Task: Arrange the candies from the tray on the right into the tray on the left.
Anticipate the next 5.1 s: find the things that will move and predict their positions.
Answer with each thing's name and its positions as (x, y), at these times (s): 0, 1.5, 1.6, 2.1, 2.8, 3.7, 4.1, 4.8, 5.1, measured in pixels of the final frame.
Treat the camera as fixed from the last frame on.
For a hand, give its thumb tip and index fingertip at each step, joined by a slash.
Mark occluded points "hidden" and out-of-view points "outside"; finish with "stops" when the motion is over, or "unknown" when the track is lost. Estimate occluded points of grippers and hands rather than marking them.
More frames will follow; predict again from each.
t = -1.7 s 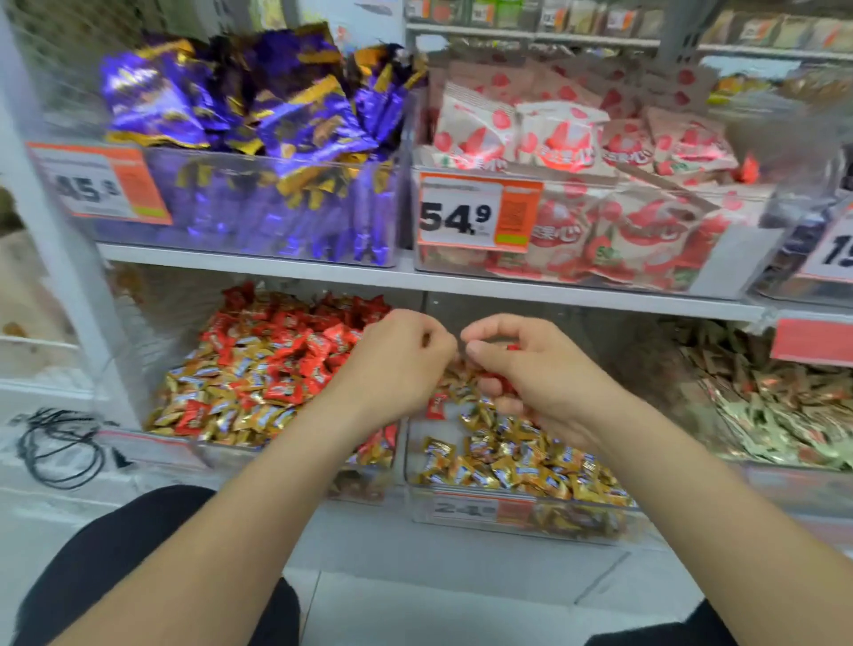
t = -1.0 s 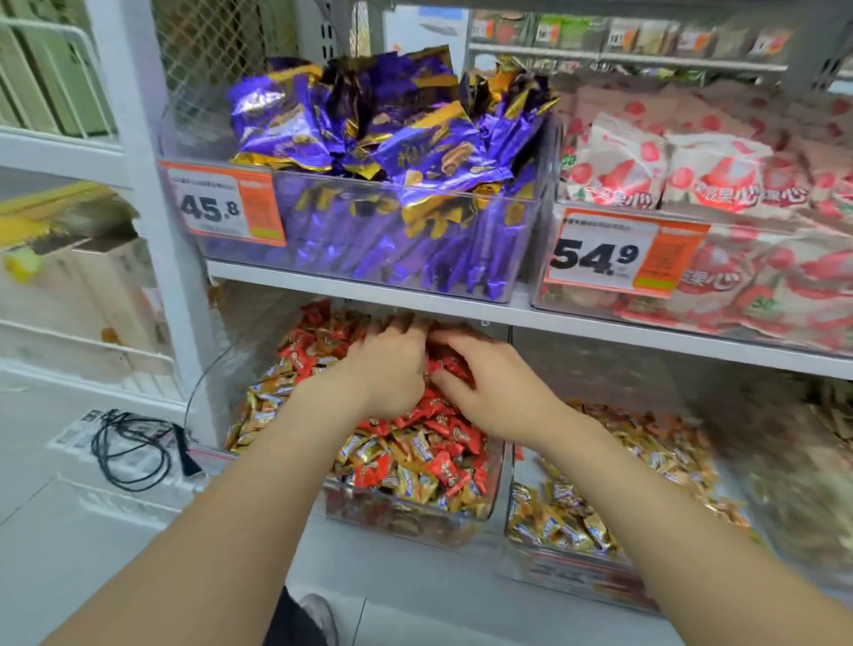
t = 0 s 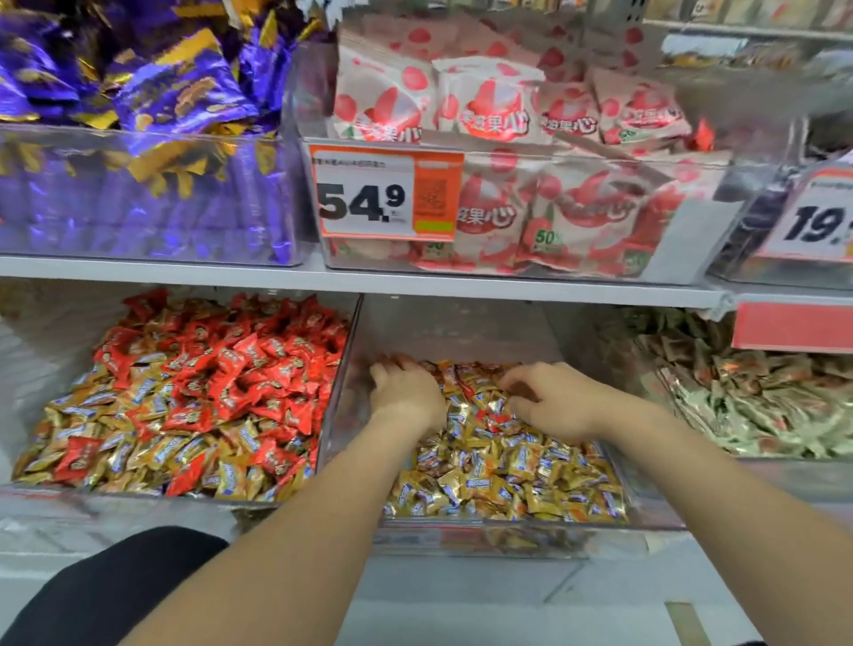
small bunch of red candies: hidden (449, 409) (432, 392) (440, 422) (411, 371) (469, 384) (307, 364) (212, 352) hidden
small bunch of red candies: hidden (502, 393) (502, 392) (505, 370) hidden (535, 387) (394, 369) (261, 357) hidden
left hand: (415, 414)/(387, 363) (438, 370)/(429, 422) (452, 382)/(428, 415) (429, 442)/(434, 417) (421, 355)/(426, 410) (493, 383)/(497, 394) (287, 371)/(310, 347) (257, 335)/(244, 288) (354, 377)/(369, 340)
right hand: (506, 400)/(498, 381) (527, 385)/(507, 380) (524, 392)/(499, 379) (498, 376)/(513, 398) (452, 390)/(437, 397) (511, 359)/(527, 395) (374, 370)/(348, 383) (252, 362)/(246, 349) (392, 363)/(385, 374)

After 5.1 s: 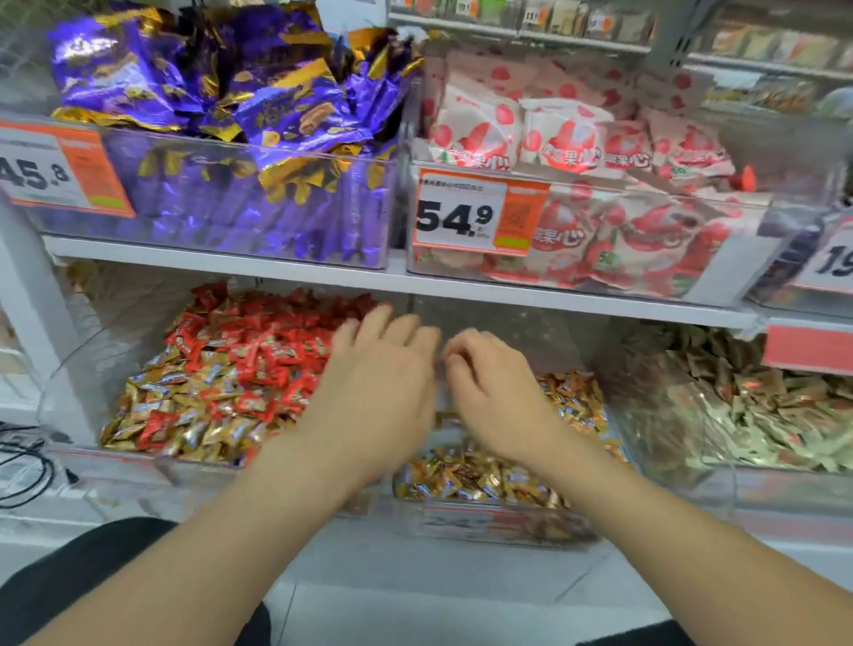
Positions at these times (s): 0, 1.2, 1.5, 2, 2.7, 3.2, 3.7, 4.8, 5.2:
small bunch of red candies: hidden (554, 383) (558, 395) (585, 398) (544, 415) (588, 469) hidden hidden (487, 369)
red wrapped candy: hidden hidden hidden (579, 454) (579, 454) hidden hidden (499, 418) (422, 380)
left hand: (428, 370)/(435, 338) (508, 417)/(475, 387) (502, 434)/(476, 406) (505, 465)/(502, 424) (468, 436)/(502, 408) (520, 449)/(510, 431) (462, 474)/(449, 411) (473, 427)/(494, 397) (417, 378)/(412, 367)
right hand: (454, 361)/(444, 370) (579, 420)/(555, 390) (561, 409)/(544, 398) (573, 406)/(571, 413) (540, 422)/(538, 417) (566, 486)/(548, 495) (604, 461)/(617, 459) (508, 447)/(505, 408) (477, 365)/(457, 369)

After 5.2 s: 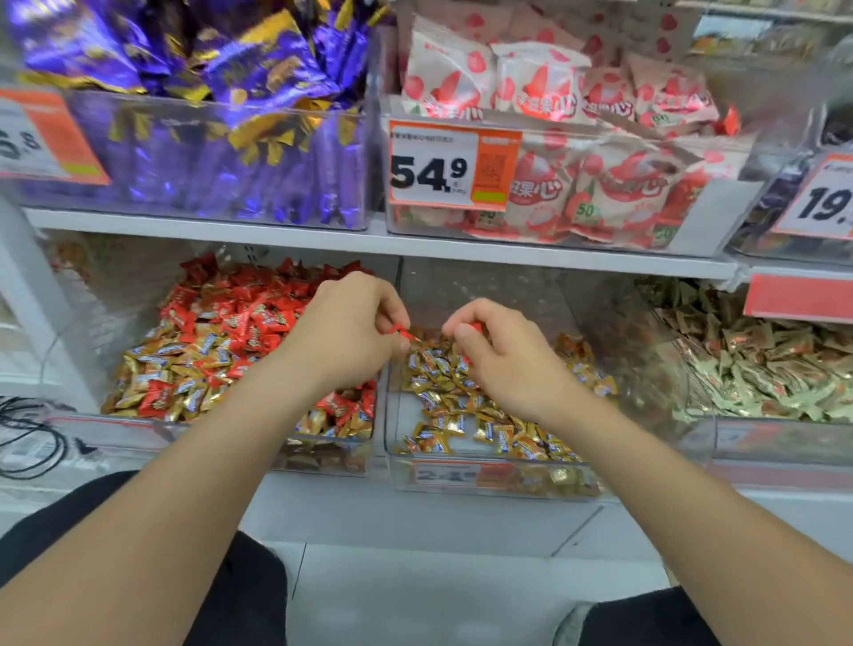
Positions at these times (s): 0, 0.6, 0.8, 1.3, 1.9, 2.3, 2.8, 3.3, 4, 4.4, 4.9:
small bunch of red candies: (475, 329) (324, 316) hidden hidden hidden hidden hidden hidden hidden hidden hidden
red wrapped candy: (401, 332) (277, 296) hidden hidden hidden hidden hidden hidden hidden hidden hidden
handful of gold candies: hidden hidden hidden hidden hidden hidden hidden hidden hidden (290, 374) (299, 332)
left hand: (406, 341)/(401, 330) (320, 312)/(303, 269) (324, 306)/(306, 254) (315, 323)/(321, 280) (141, 440)/(139, 429) (182, 437)/(142, 430) (244, 464)/(252, 385) (265, 406)/(282, 383) (268, 430)/(265, 384) (255, 383)/(265, 376) (260, 360)/(251, 375)
right hand: (464, 326)/(445, 330) (333, 323)/(317, 294) (333, 334)/(329, 292) (363, 368)/(371, 324) (358, 356)/(359, 305) (294, 445)/(273, 436) (294, 417)/(294, 351) (339, 342)/(319, 315) (310, 444)/(282, 387) (290, 382)/(279, 371) (290, 325)/(283, 329)

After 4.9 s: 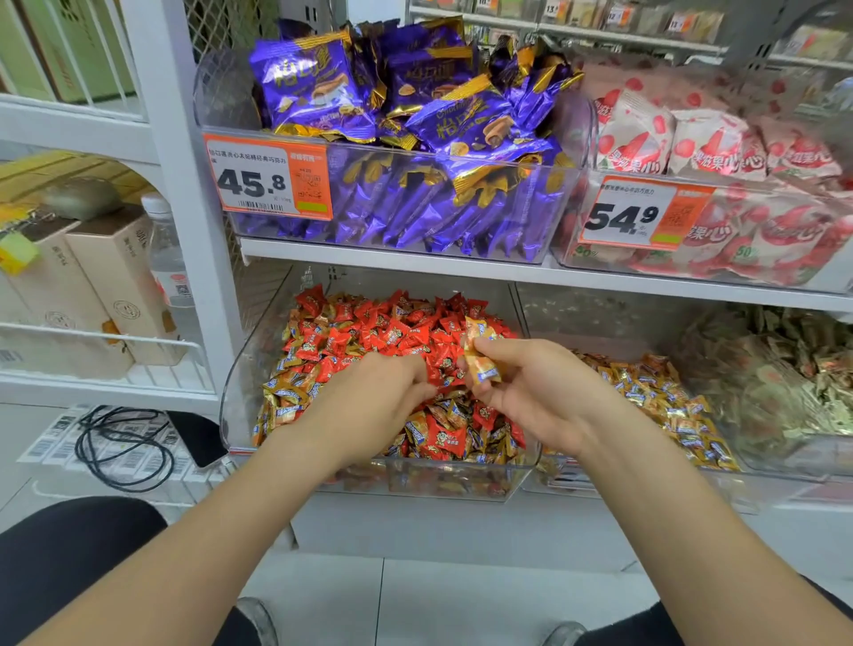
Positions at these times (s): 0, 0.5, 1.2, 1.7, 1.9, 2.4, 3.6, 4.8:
handful of gold candies: (478, 354) (487, 364) (473, 383) (465, 395) (475, 378) (473, 366) (660, 385) hidden
handful of gold candies: (413, 406) (411, 415) (396, 372) hidden hidden hidden (621, 397) hidden
left hand: (433, 379)/(420, 393) (434, 433)/(419, 411) (398, 371)/(381, 398) (395, 384)/(413, 398) (403, 417)/(402, 387) (405, 368)/(388, 392) (626, 404)/(645, 396) (384, 379)/(373, 359)
right hand: (470, 348)/(462, 351) (461, 355)/(469, 388) (427, 423)/(462, 415) (453, 399)/(473, 420) (467, 367)/(472, 390) (474, 359)/(477, 367) (660, 354)/(638, 355) (412, 366)/(419, 332)

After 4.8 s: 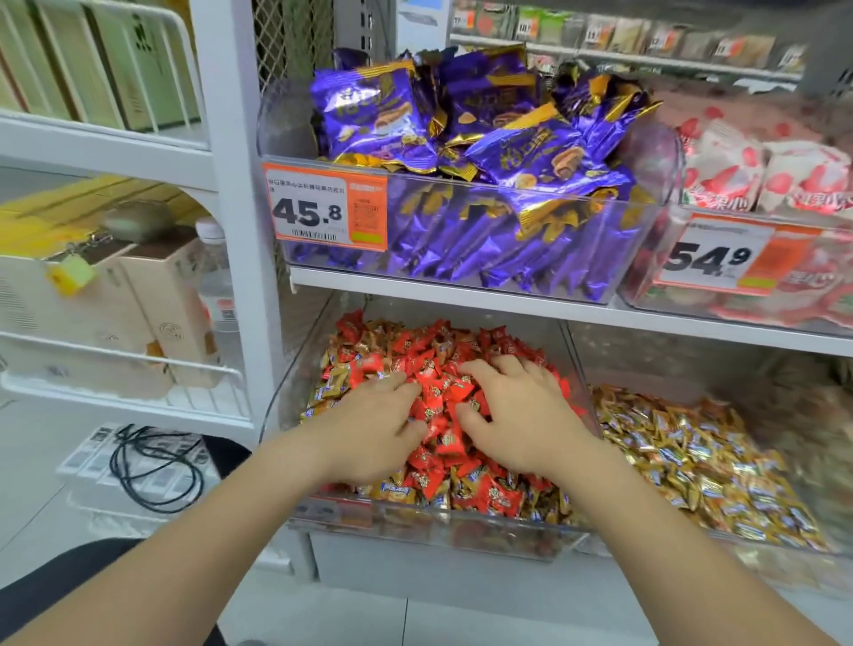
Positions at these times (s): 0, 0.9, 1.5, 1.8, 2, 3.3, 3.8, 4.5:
handful of gold candies: hidden hidden (408, 359) (390, 341) (393, 335) hidden (361, 394) (371, 386)
handful of gold candies: hidden hidden (461, 354) (469, 349) (475, 347) (490, 348) (478, 357) (462, 368)
left hand: (427, 418)/(413, 392) (415, 328)/(417, 328) (415, 374)/(415, 353) (407, 349)/(404, 345) (409, 335)/(410, 347) (371, 355)/(380, 374) (354, 433)/(364, 382) (376, 430)/(349, 413)
right hand: (457, 405)/(463, 367) (428, 353)/(432, 334) (449, 368)/(438, 331) (456, 357)/(442, 337) (474, 347)/(444, 345) (481, 348)/(465, 352) (370, 405)/(365, 377) (445, 365)/(440, 379)

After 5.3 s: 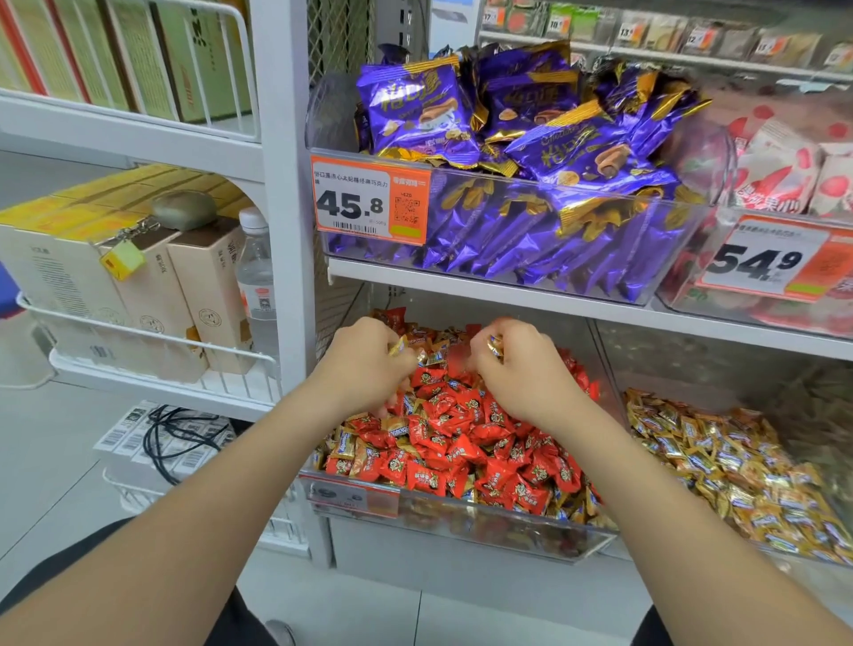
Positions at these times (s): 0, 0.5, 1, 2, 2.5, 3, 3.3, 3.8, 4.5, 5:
handful of gold candies: (401, 350) (404, 378) (401, 356) (434, 367) (428, 355) (674, 426) (731, 426) hidden hidden hidden
handful of gold candies: (494, 348) (474, 346) (455, 344) (525, 362) (525, 369) (753, 434) (795, 448) hidden hidden hidden
left hand: (410, 349)/(405, 372) (404, 383)/(400, 361) (406, 357)/(396, 355) (444, 374)/(433, 368) (437, 345)/(428, 343) (699, 415)/(688, 415) (753, 427)/(726, 414) (609, 430)/(615, 435) (441, 357)/(442, 349) (419, 360)/(435, 361)
right hand: (484, 341)/(476, 352) (445, 347)/(423, 318) (445, 344)/(438, 338) (507, 342)/(503, 352) (515, 354)/(516, 360) (758, 399)/(734, 423) (807, 438)/(773, 453) (684, 424)/(653, 417) (454, 367)/(472, 345) (490, 329)/(485, 322)

